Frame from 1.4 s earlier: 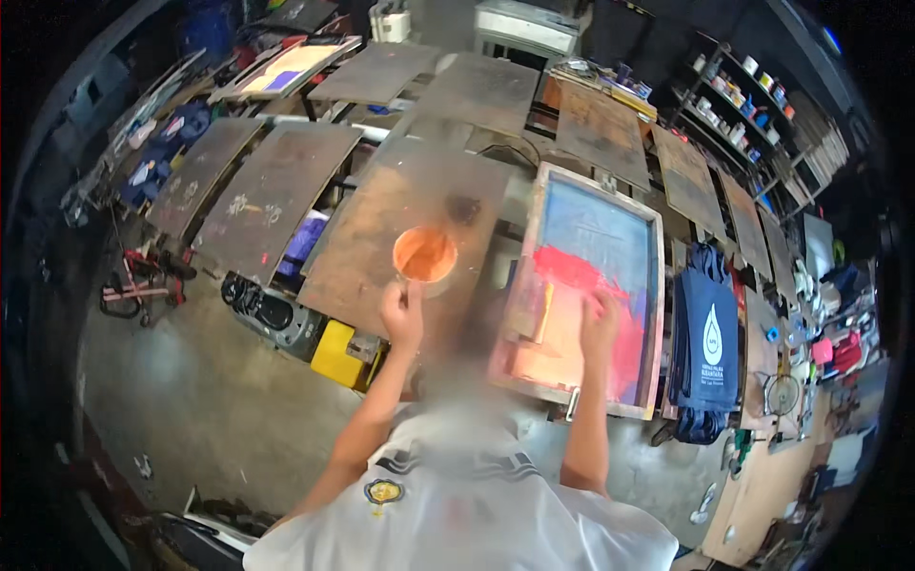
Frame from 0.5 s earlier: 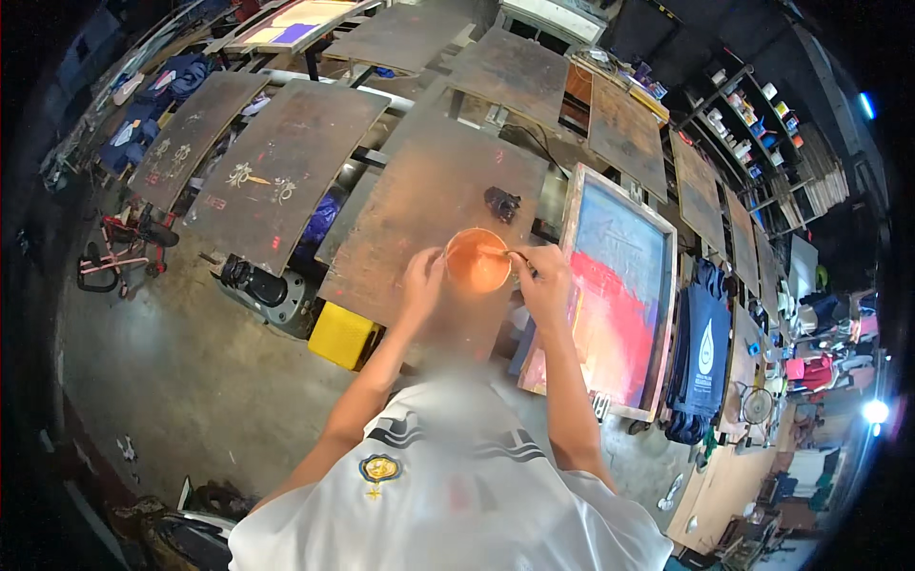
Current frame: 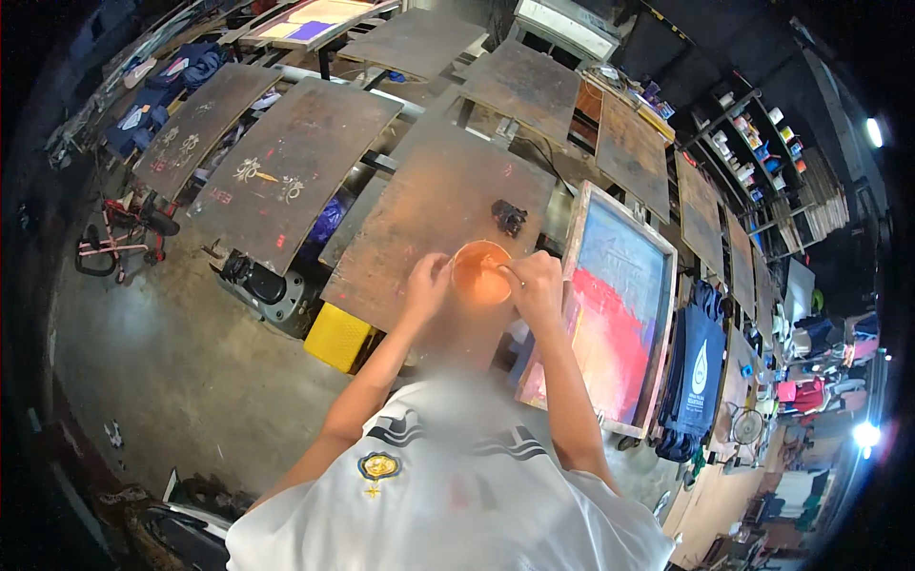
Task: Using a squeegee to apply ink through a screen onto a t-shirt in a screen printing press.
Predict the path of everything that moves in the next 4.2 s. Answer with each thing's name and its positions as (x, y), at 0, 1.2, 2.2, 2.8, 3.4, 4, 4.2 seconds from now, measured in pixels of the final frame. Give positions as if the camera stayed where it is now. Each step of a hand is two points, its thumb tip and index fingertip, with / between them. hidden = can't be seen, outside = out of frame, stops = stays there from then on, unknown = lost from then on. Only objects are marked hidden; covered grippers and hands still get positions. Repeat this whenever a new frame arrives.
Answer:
right hand: (503, 270)/(507, 269) (499, 278)/(502, 277) (503, 268)/(508, 270) (498, 278)/(502, 278) (495, 271)/(500, 270) (487, 265)/(489, 262) (495, 261)/(497, 258)

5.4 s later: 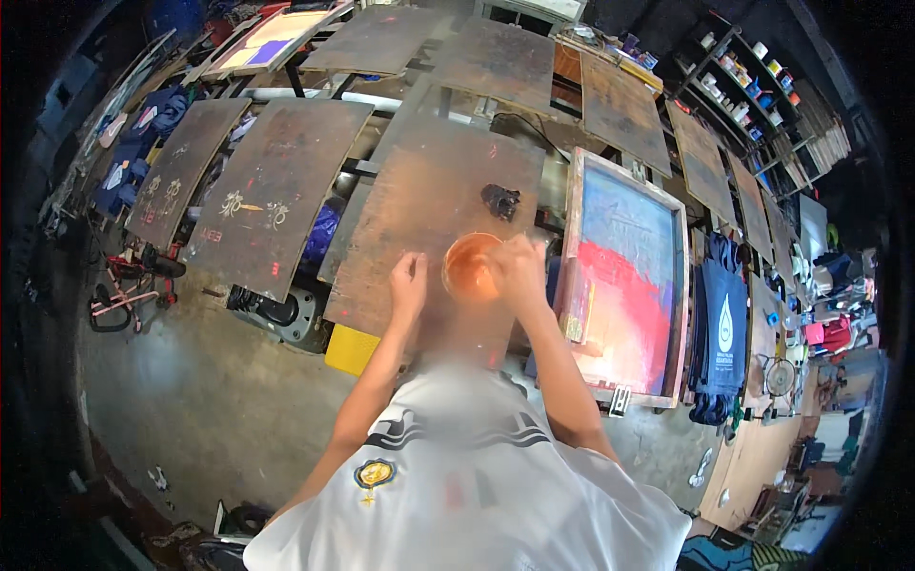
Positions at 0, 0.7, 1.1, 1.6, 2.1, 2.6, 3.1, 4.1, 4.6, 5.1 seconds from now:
ink-coated spatula with dark handle: (486, 258) (490, 265) (492, 266) (521, 265) (527, 272) (518, 275) (524, 274) (525, 275) (536, 254) (532, 260)
right hand: (485, 258)/(487, 258) (490, 262)/(493, 260) (493, 267)/(496, 262) (568, 262)/(562, 259) (578, 280)/(574, 280) (563, 285)/(555, 286) (573, 280)/(565, 277) (572, 280)/(564, 294) (571, 277)/(558, 293) (560, 284)/(552, 305)

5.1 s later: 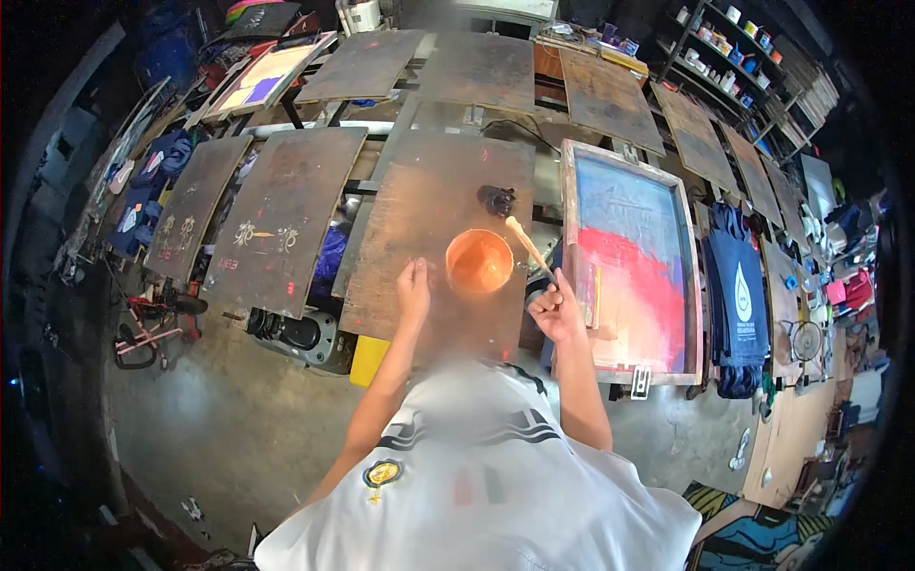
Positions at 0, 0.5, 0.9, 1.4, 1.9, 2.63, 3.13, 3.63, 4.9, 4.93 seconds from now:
ink-coated spatula with dark handle: (532, 250) (553, 271) (612, 267) (665, 300) (623, 344) (610, 347) (614, 348) (620, 347) (632, 346) (631, 346)
left hand: (420, 260)/(432, 269) (416, 289)/(428, 293) (501, 306)/(500, 306) (557, 317)/(543, 308) stops
right hand: (563, 269)/(557, 291) (554, 295)/(553, 307) (646, 295)/(635, 309) (677, 332)/(667, 343) (648, 357)/(648, 354) (635, 357)/(636, 353) (642, 357)/(642, 354) (648, 356)/(646, 354) (661, 352)/(661, 352) (660, 353)/(660, 353)

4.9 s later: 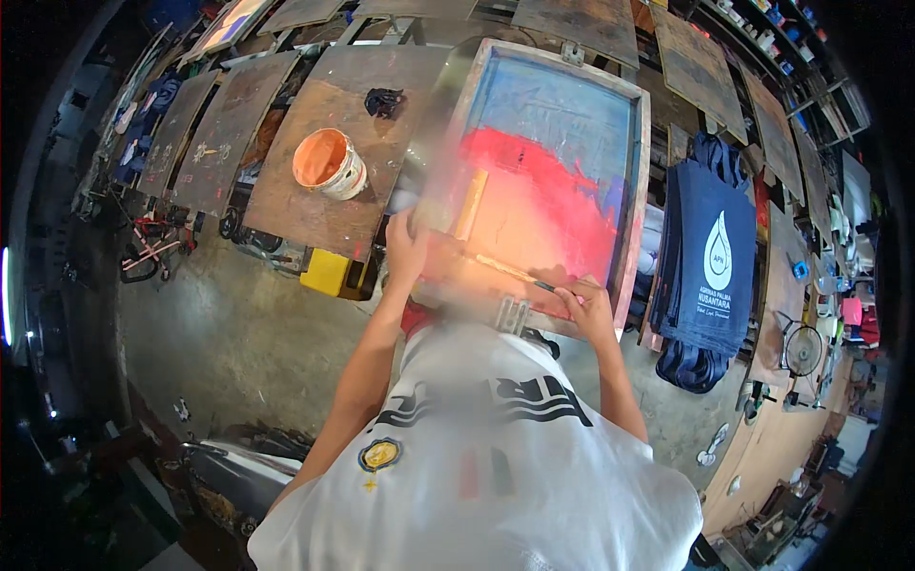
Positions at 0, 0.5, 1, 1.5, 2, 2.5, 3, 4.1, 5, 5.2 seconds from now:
ink-coated spatula with dark handle: (519, 273) (521, 274) (531, 271) (522, 261) (508, 244) (512, 246) (514, 248) (523, 253) (523, 264) (527, 254)
wooden squeegee: (457, 203) (457, 203) (457, 203) (465, 189) (470, 173) stops
left hand: (423, 219)/(412, 209) (423, 219)/(413, 209) (423, 218)/(413, 208) (437, 202)/(425, 198) (441, 182)/(429, 181) (440, 185)/(429, 182) stops
right hand: (559, 291)/(562, 291) (562, 294)/(564, 292) (572, 289)/(573, 288) (562, 278)/(565, 278) (543, 261)/(546, 260) (549, 263)/(552, 263) (551, 266)/(555, 266) (558, 272)/(562, 270) (549, 285)/(556, 285) (553, 285)/(559, 286)

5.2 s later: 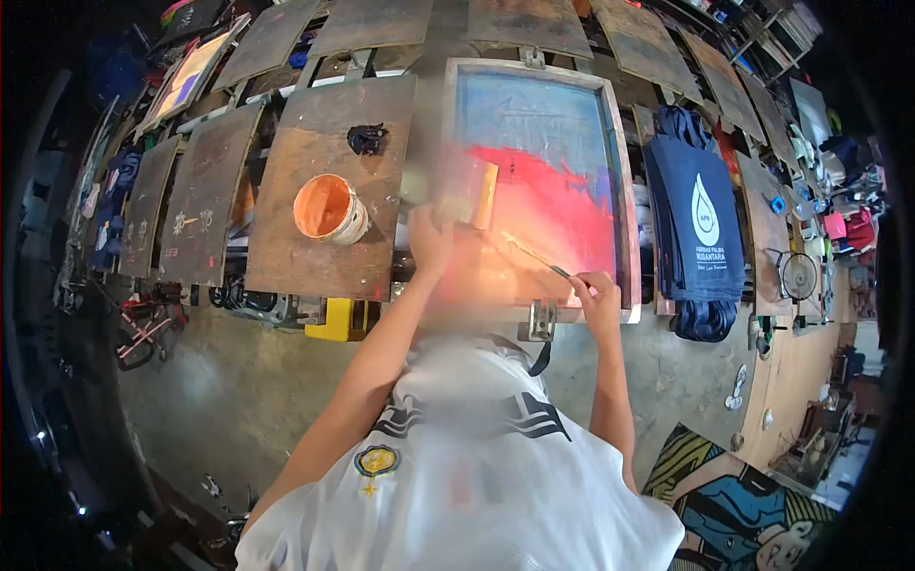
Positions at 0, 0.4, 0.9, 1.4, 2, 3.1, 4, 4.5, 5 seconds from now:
ink-coated spatula with dark handle: (540, 258) (538, 270) (536, 269) (540, 271) (519, 265) (561, 241) (329, 199) (336, 184) (336, 184)
wooden squeegee: (470, 193) (470, 196) (469, 196) (471, 197) (469, 204) (465, 200) (465, 200) (474, 181) (490, 188)
left hand: (448, 214)/(434, 208) (454, 214)/(438, 208) (454, 214)/(437, 207) (454, 216)/(438, 206) (436, 227)/(429, 215) (430, 253)/(435, 256) (422, 255)/(424, 251) (416, 245)/(418, 244) (407, 246)/(411, 245)
right hand: (572, 281)/(576, 280) (566, 290)/(570, 288) (565, 291)/(569, 290) (567, 292)/(570, 290) (549, 287)/(553, 288) (599, 284)/(582, 293) (329, 174)/(354, 178) (439, 203)/(460, 165) (471, 208)/(497, 189)

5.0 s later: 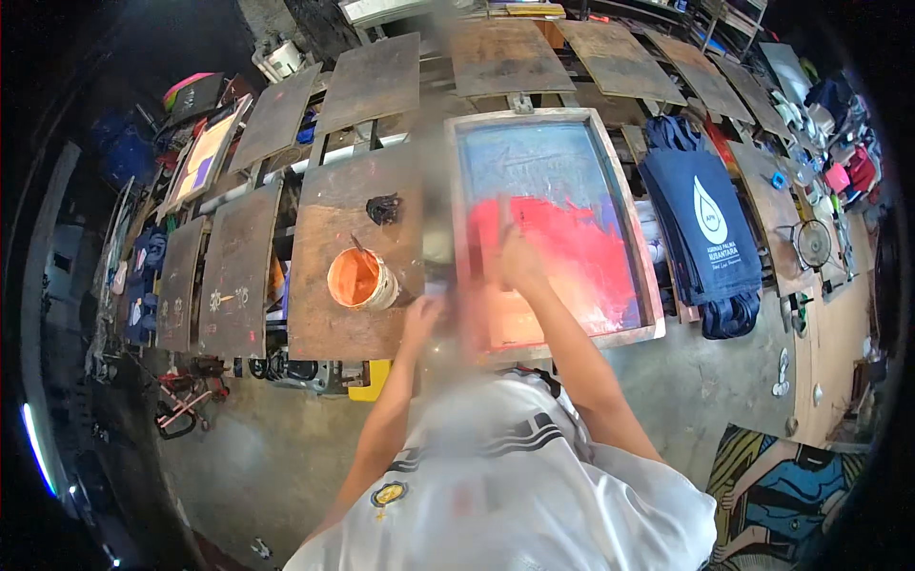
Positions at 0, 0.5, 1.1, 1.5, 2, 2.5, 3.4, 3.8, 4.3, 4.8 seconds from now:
wooden squeegee: (506, 237) (523, 250) (511, 298) (511, 292) (513, 290) (513, 290) (515, 288) (521, 292) (532, 296) (536, 285)
left hand: (438, 302)/(441, 301) (468, 257)/(462, 243) (510, 302)/(498, 292) (509, 293)/(494, 287) (512, 296)/(496, 291) (512, 298)/(497, 289) (513, 297)/(497, 292) (521, 297)/(506, 288) (535, 299)/(521, 290) (536, 288)/(523, 279)
right hand: (492, 259)/(513, 236) (540, 258)/(538, 243) (527, 303)/(524, 291) (531, 291)/(522, 281) (533, 291)/(524, 284) (529, 292)/(524, 286) (531, 294)/(525, 287) (537, 294)/(529, 287) (546, 295)/(543, 287) (549, 287)/(549, 275)

